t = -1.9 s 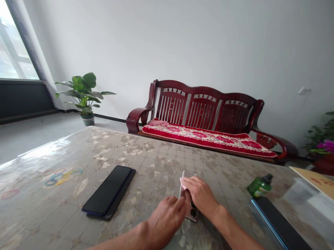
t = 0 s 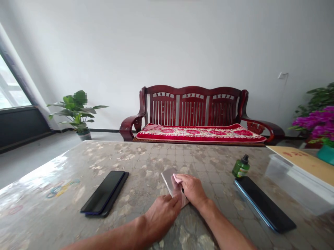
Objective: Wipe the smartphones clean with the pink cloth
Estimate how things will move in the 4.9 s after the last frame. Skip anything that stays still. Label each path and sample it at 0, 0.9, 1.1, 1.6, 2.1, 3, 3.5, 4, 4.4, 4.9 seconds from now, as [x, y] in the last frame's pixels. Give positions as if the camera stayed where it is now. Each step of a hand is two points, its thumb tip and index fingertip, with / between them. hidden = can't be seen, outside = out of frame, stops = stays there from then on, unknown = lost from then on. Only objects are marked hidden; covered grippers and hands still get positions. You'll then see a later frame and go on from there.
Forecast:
rose-gold smartphone: [174, 187] [179, 189] [178, 188] [176, 182] [174, 181] [171, 179] stops
pink cloth: [177, 179] [182, 173] [182, 172] [185, 166] [184, 165] [170, 174] [167, 176] [176, 172] [174, 173] [166, 175]
left hand: [175, 212]/[180, 210] [165, 195]/[174, 176] [165, 196]/[172, 175] [168, 187]/[168, 173] [166, 181]/[167, 177] [167, 179]/[168, 179] stops
right hand: [182, 181]/[173, 177] [184, 175]/[179, 171] [184, 174]/[179, 171] [188, 168]/[184, 164] [189, 169]/[185, 165] [175, 177]/[169, 170] [171, 179]/[165, 173] [180, 175]/[174, 168] [181, 175]/[173, 169] [172, 178]/[165, 171]

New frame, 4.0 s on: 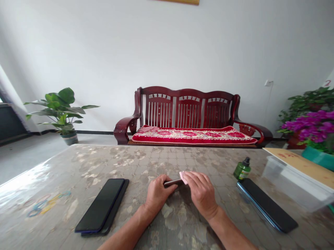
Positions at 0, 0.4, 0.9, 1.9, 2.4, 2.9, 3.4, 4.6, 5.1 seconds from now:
pink cloth: [183, 177] [182, 178] [174, 181] [194, 170] [196, 171] [194, 173] [197, 174] [186, 170] [182, 172]
left hand: [172, 185]/[170, 185] [172, 185]/[170, 186] [172, 184]/[170, 186] [171, 184]/[168, 186] [171, 184]/[168, 185] [169, 183]/[167, 185] [169, 182]/[167, 184] [178, 180]/[180, 179] [175, 173]/[176, 175]
right hand: [188, 180]/[181, 173] [190, 181]/[180, 174] [180, 184]/[172, 177] [201, 173]/[195, 169] [201, 173]/[196, 169] [200, 175]/[195, 173] [199, 177]/[193, 174] [190, 174]/[184, 169] [189, 176]/[181, 167]

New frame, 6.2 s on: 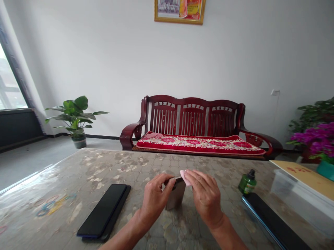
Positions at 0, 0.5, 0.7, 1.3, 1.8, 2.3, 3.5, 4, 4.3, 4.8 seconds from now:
rose-gold smartphone: [175, 194] [175, 191] [175, 191] [172, 193] [181, 188] stops
pink cloth: [185, 177] [186, 174] [186, 176] [184, 188] [192, 184] [189, 190] [186, 184] [192, 181] [191, 179] [196, 177]
left hand: [173, 179]/[174, 182] [171, 177]/[172, 180] [170, 176]/[171, 179] [171, 179]/[172, 179] [171, 181]/[171, 183] [174, 189]/[176, 186] [172, 187]/[173, 190] stops
right hand: [192, 181]/[184, 173] [191, 180]/[186, 172] [187, 181]/[184, 175] [178, 194]/[177, 188] [191, 186]/[187, 182] [188, 187]/[185, 191] [190, 187]/[184, 181] [194, 184]/[189, 178] [195, 182]/[189, 177] [201, 178]/[196, 175]

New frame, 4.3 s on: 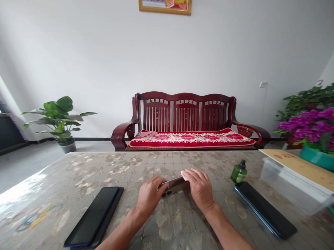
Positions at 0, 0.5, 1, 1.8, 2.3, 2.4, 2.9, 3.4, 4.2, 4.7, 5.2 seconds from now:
rose-gold smartphone: [174, 185] [176, 185] [176, 184] [179, 185] [182, 191] [182, 191] [183, 193] [185, 197] [191, 205] stops
pink cloth: [184, 175] [190, 172] [194, 174] [194, 174] [195, 177] [196, 176] [194, 179] [192, 178] [188, 179] [190, 178] [183, 188]
left hand: [165, 184]/[166, 186] [165, 184]/[166, 185] [165, 184]/[166, 185] [168, 191]/[170, 193] [176, 206]/[187, 196] [177, 210]/[186, 197] [181, 225]/[188, 198] [182, 229]/[190, 201] [197, 242]/[199, 216] [197, 241]/[198, 216] [195, 239]/[194, 224]
right hand: [188, 177]/[182, 173] [194, 173]/[190, 170] [194, 176]/[191, 173] [197, 176]/[193, 172] [199, 180]/[192, 176] [199, 179]/[193, 175] [199, 179]/[192, 175] [196, 179]/[190, 176] [192, 179]/[187, 177] [196, 179]/[188, 177] [188, 190]/[180, 192]

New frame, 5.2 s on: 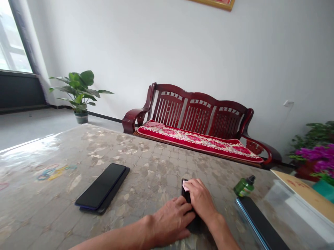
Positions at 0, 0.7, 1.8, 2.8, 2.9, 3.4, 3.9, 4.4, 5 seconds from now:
rose-gold smartphone: [191, 204] [190, 204] [191, 204] [190, 200] [190, 199] [185, 195] stops
pink cloth: [186, 185] [186, 188] [190, 186] [194, 185] [194, 183] [190, 180] [189, 180] [186, 182] [185, 181]
left hand: [191, 236]/[192, 222] [189, 235]/[188, 223] [189, 235]/[189, 223] [187, 228]/[187, 208] [186, 224]/[186, 204] [180, 220]/[181, 197] stops
right hand: [191, 188]/[182, 188] [190, 190]/[184, 193] [196, 188]/[187, 186] [200, 187]/[191, 187] [199, 186]/[191, 185] [195, 183]/[186, 181] [191, 181]/[186, 180] [190, 184]/[181, 183] [187, 183]/[180, 180]

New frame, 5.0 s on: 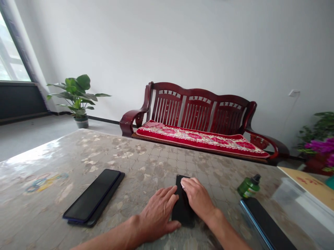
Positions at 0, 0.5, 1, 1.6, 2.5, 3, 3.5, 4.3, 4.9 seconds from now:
rose-gold smartphone: [183, 199] [182, 199] [182, 198] [183, 199] [173, 203] [173, 199] [172, 198] [175, 191] [175, 191]
pink cloth: [183, 183] [182, 188] [182, 185] [180, 187] [172, 185] [172, 181] [172, 180] [176, 178] [174, 183]
left hand: [178, 228]/[179, 201] [179, 227]/[179, 201] [178, 223]/[179, 202] [178, 223]/[179, 202] [165, 235]/[170, 207] [166, 228]/[170, 200] [167, 225]/[170, 198] [172, 216]/[174, 187] [170, 215]/[173, 186]
right hand: [186, 186]/[179, 183] [186, 192]/[177, 190] [184, 188]/[177, 186] [182, 191]/[176, 189] [174, 190]/[167, 184] [175, 186]/[168, 182] [174, 183]/[168, 182] [179, 181]/[172, 180] [177, 186]/[171, 186]

